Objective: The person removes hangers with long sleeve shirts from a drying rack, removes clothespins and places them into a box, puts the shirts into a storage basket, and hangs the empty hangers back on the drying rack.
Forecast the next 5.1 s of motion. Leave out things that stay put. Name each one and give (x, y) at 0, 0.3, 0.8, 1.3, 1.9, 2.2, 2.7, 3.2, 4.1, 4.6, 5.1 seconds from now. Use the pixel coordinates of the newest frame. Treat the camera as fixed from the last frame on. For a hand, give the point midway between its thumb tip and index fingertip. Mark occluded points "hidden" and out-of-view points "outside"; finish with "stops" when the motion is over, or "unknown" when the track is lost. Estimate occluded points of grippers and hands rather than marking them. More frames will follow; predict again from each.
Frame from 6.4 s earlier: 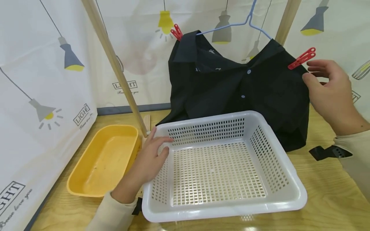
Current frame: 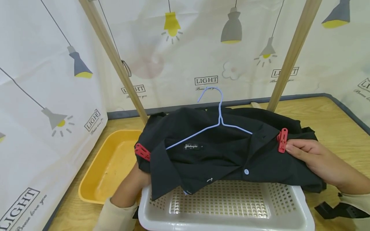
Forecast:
black long sleeve shirt: hidden (225, 154) (225, 155) (225, 150) (226, 146) stops
light blue wire hanger: hidden (218, 127) (216, 127) (217, 124) (219, 122) (219, 122) (218, 120) (216, 122) (216, 124) (215, 121) (213, 121)
red clothespin: hidden (282, 143) (282, 141) (282, 138) (281, 135) (281, 135) (286, 134) (286, 135) (286, 137) (281, 134) (277, 134)
red clothespin: hidden (139, 163) (137, 165) (140, 161) (148, 155) (150, 155) (151, 150) hidden hidden (144, 150) (138, 151)

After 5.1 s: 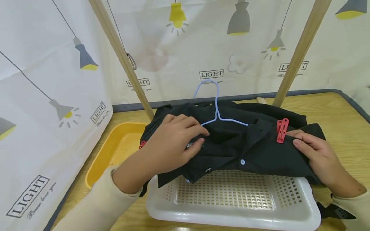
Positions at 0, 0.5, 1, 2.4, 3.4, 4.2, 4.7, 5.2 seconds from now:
black long sleeve shirt: (230, 141) (236, 144) (236, 158) (234, 157) (233, 156) (233, 157) (232, 156) (232, 154)
light blue wire hanger: (217, 116) (215, 102) (215, 115) stops
left hand: (204, 137) (230, 132) (265, 133) (282, 134) (283, 134) (279, 134) (279, 129) (277, 123)
right hand: (286, 141) (282, 145) (280, 145) (278, 142) stops

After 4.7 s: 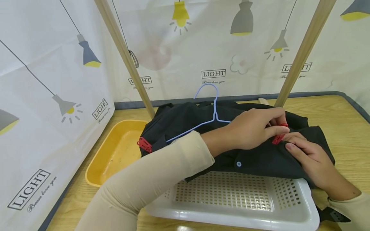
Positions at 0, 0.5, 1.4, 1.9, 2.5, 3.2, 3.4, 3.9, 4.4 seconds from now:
black long sleeve shirt: (232, 156) (233, 154) (235, 142) (232, 142) stops
light blue wire hanger: (215, 117) (215, 116) (216, 105) (215, 117) stops
red clothespin: (280, 134) (278, 128) (223, 127) (182, 136) (141, 133) (130, 142) (131, 152) (130, 161) (130, 163)
left hand: (280, 130) (278, 124) (225, 131) (187, 137) (146, 133) (137, 141) (138, 152) (138, 162) (138, 163)

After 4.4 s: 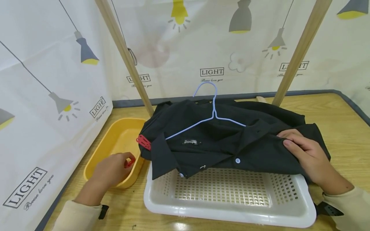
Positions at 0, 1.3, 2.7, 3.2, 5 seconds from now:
light blue wire hanger: (214, 114) (214, 114) (215, 114) (217, 112) (222, 116)
red clothespin: (144, 142) (145, 142) (147, 143) (151, 144) (156, 143)
left hand: (137, 161) (147, 138) (157, 142) (162, 145) (160, 139)
right hand: (278, 142) (278, 143) (279, 142) (282, 136) (276, 140)

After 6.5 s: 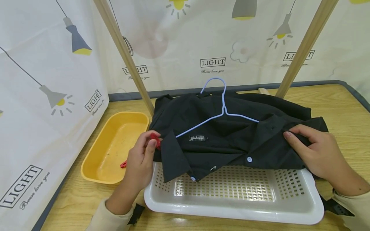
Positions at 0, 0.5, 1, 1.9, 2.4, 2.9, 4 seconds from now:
red clothespin: (155, 140) (154, 140) (154, 141) (153, 142) (152, 142) (151, 143) (140, 140)
left hand: (160, 137) (159, 137) (159, 138) (159, 138) (158, 138) (154, 137) (141, 131)

